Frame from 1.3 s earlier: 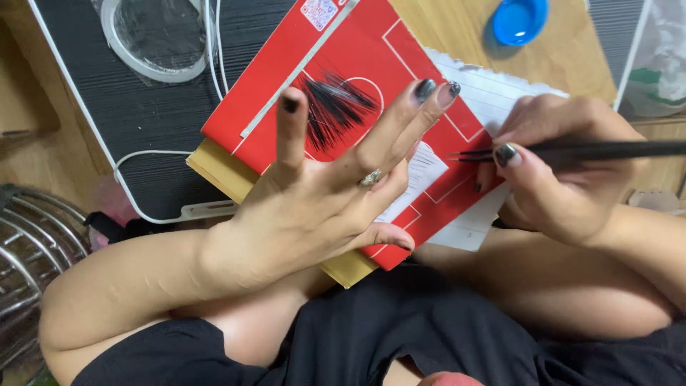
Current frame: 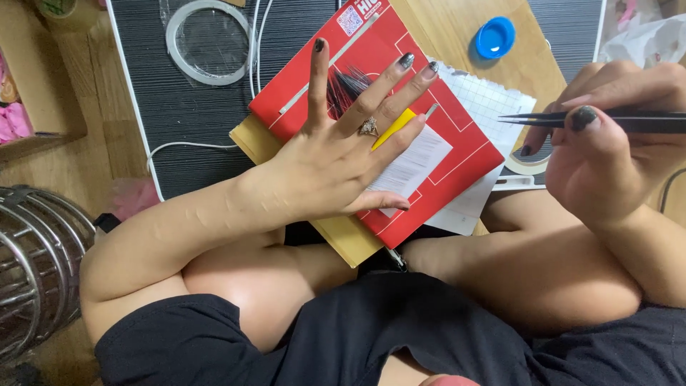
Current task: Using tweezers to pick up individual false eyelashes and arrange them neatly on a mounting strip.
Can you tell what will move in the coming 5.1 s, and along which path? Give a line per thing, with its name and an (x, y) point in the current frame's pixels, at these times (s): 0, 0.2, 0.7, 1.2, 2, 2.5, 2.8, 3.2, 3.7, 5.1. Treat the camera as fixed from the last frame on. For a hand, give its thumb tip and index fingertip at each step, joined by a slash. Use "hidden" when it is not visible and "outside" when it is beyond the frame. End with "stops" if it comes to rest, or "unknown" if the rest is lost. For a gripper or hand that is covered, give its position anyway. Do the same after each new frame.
black tweezers: (606, 121) (600, 121) (592, 122) (576, 119) (596, 119) (593, 118) (581, 119) (587, 119) (606, 121) (479, 112)
left hand: (413, 210)/(418, 113) (402, 215)/(419, 112) (415, 232)/(422, 107) (392, 239)/(404, 130) (411, 255)/(422, 131) (405, 222)/(414, 124) (420, 228)/(426, 114) (417, 233)/(437, 114) (415, 233)/(436, 143) (328, 155)/(324, 126)
right hand: (584, 107)/(580, 108) (578, 109)/(582, 106) (567, 109)/(570, 108) (549, 111)/(556, 108) (563, 108)/(576, 109) (547, 110)/(556, 110) (530, 112)/(537, 111) (536, 112)/(545, 111) (546, 114)/(555, 114) (427, 98)/(435, 98)

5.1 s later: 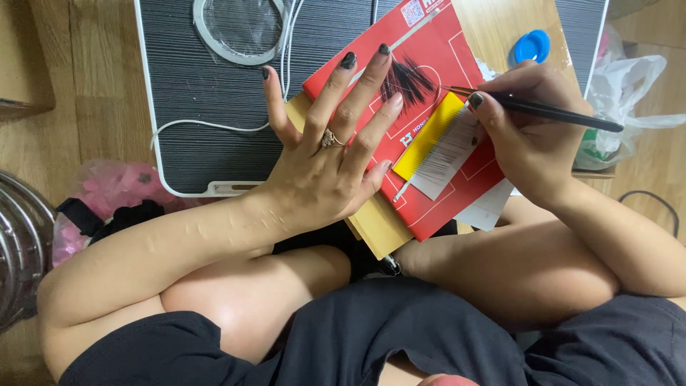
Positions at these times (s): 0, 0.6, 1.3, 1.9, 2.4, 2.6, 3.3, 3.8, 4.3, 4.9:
black tweezers: (533, 108) (637, 111) (576, 121) (662, 141) (573, 141) (543, 144) (527, 159) (519, 177) (519, 183) (525, 179)
left hand: (379, 140)/(395, 106) (383, 148)/(407, 112) (415, 158)/(430, 115) (409, 162)/(424, 123) (412, 169)/(386, 172) (407, 172)/(383, 180) (401, 154)/(402, 162) (422, 171)/(418, 150) (409, 161)/(398, 169) (419, 182)/(425, 145)
right hand: (482, 92)/(489, 93) (574, 71)/(579, 83) (582, 93)/(567, 81) (601, 106)/(612, 99) (522, 153)/(525, 147) (495, 161)/(492, 157) (495, 168)/(495, 161) (491, 183)/(487, 180) (498, 190)/(492, 185) (492, 187)/(492, 176)

